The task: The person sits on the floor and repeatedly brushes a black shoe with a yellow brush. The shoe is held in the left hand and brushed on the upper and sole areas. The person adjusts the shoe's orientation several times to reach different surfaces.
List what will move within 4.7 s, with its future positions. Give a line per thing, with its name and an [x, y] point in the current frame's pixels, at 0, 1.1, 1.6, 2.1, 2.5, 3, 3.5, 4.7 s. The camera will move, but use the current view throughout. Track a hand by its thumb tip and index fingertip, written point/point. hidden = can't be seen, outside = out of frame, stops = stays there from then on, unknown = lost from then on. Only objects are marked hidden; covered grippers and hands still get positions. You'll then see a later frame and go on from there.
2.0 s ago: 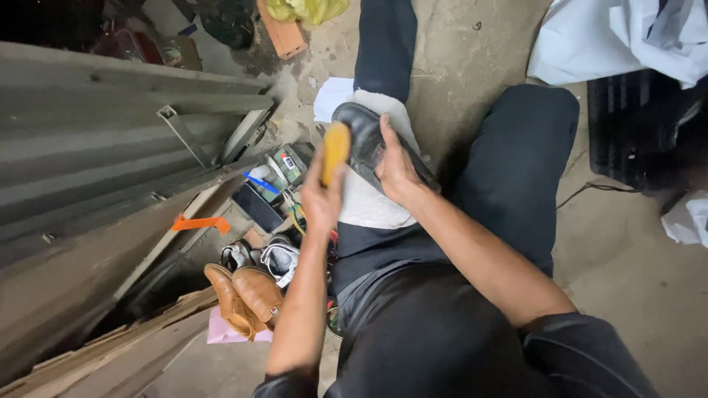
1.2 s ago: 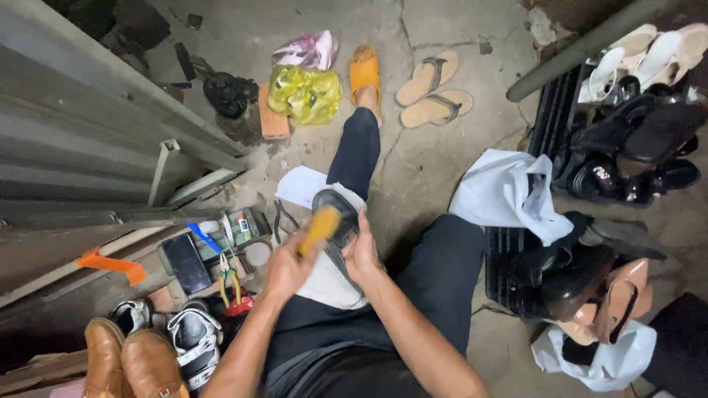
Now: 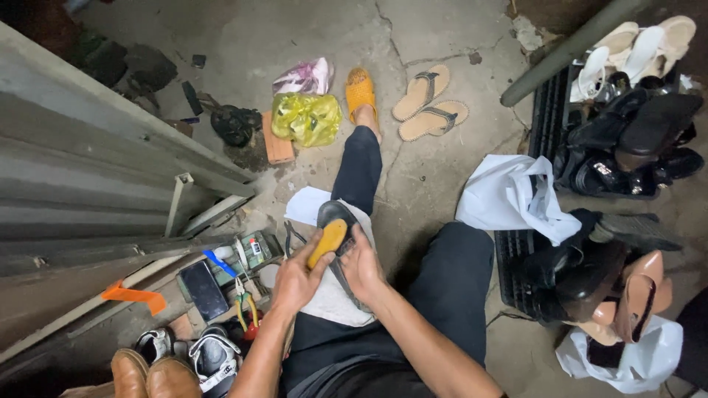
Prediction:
black leather loafer: [343, 241] [348, 231] [359, 226] [344, 223] [350, 222] [357, 223] stops
yellow wooden shoe brush: [327, 242] [331, 237] [325, 233] [318, 240] [314, 237] [321, 272] [318, 272] [321, 249]
left hand: [337, 252]/[322, 235] [333, 248]/[325, 230] [329, 247]/[323, 237] [321, 254]/[308, 234] [315, 249]/[307, 233] [326, 282]/[316, 262] [326, 285]/[315, 264] [323, 260]/[314, 242]
right hand: [353, 223]/[331, 229] [345, 248]/[346, 243] [342, 238]/[351, 241] [331, 245]/[335, 239] [330, 266]/[335, 238] [341, 263]/[348, 228] [345, 258]/[358, 246] [346, 249]/[362, 241]

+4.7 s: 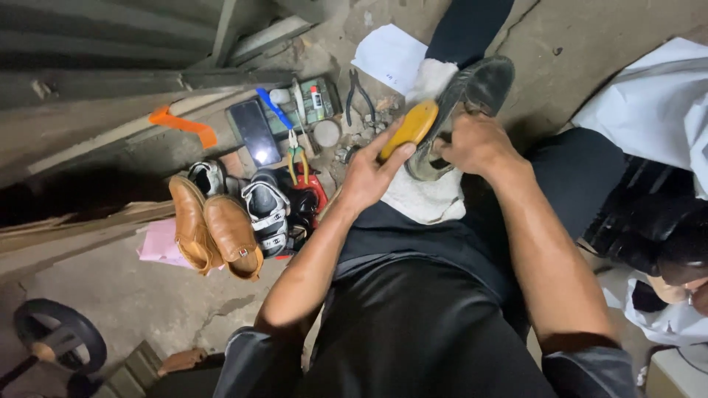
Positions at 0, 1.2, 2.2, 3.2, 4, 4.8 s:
black leather loafer: [462, 108] [459, 109] [474, 132] [442, 167] [443, 171] [451, 174]
yellow wooden shoe brush: [409, 129] [369, 183] [394, 119] [408, 105] [423, 163] [422, 164]
left hand: [409, 146]/[401, 117] [371, 201]/[366, 172] [395, 136]/[379, 107] [411, 125]/[401, 88] [414, 181]/[417, 144] [420, 191]/[419, 162]
right hand: [436, 134]/[457, 127] [432, 141]/[452, 117] [424, 95]/[416, 90] [450, 105]/[433, 130] [468, 102]/[437, 110] [477, 102]/[444, 107]

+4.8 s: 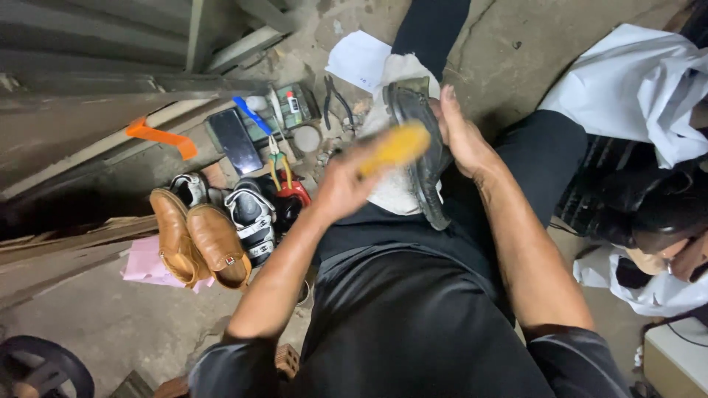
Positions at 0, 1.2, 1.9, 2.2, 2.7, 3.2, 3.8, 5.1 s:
black leather loafer: [421, 153] [428, 151] [439, 153] [435, 148] [441, 142] [448, 137] [425, 120] [398, 122]
yellow wooden shoe brush: [395, 149] [371, 130] [380, 133] [382, 129] [361, 111] [379, 106] [388, 118] [363, 107]
left hand: [396, 176]/[392, 147] [386, 149]/[369, 112] [393, 153]/[380, 119] [392, 148]/[379, 117] [387, 142]/[372, 117] [395, 139]/[382, 109] [398, 140]/[386, 108] [376, 124]/[364, 96]
right hand: [434, 75]/[410, 93] [410, 146]/[403, 159] [443, 146]/[415, 150] [463, 153]/[427, 152] [472, 150]/[421, 175] [500, 140]/[432, 149] [473, 85]/[433, 114] [428, 99]/[407, 128]

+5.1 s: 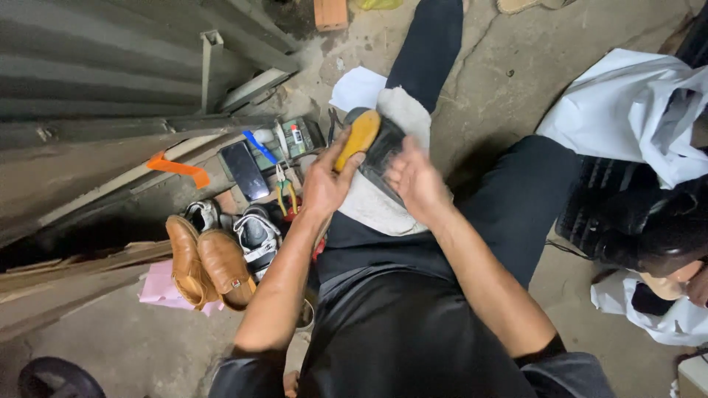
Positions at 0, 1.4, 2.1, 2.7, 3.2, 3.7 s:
black leather loafer: [384, 153] [395, 155] [425, 160] [437, 163] [446, 169] [455, 175]
yellow wooden shoe brush: [358, 138] [304, 166] [329, 179] [342, 179] [335, 143] [336, 143]
left hand: [366, 154]/[354, 130] [310, 178]/[294, 158] [326, 198]/[326, 199] [337, 197]/[338, 197] [332, 157]/[334, 160] [335, 207]/[331, 211]
right hand: [409, 132]/[394, 157] [405, 182]/[410, 188] [436, 196]/[439, 206] [449, 204]/[450, 212] [453, 213]/[455, 219] [464, 221]/[466, 227]

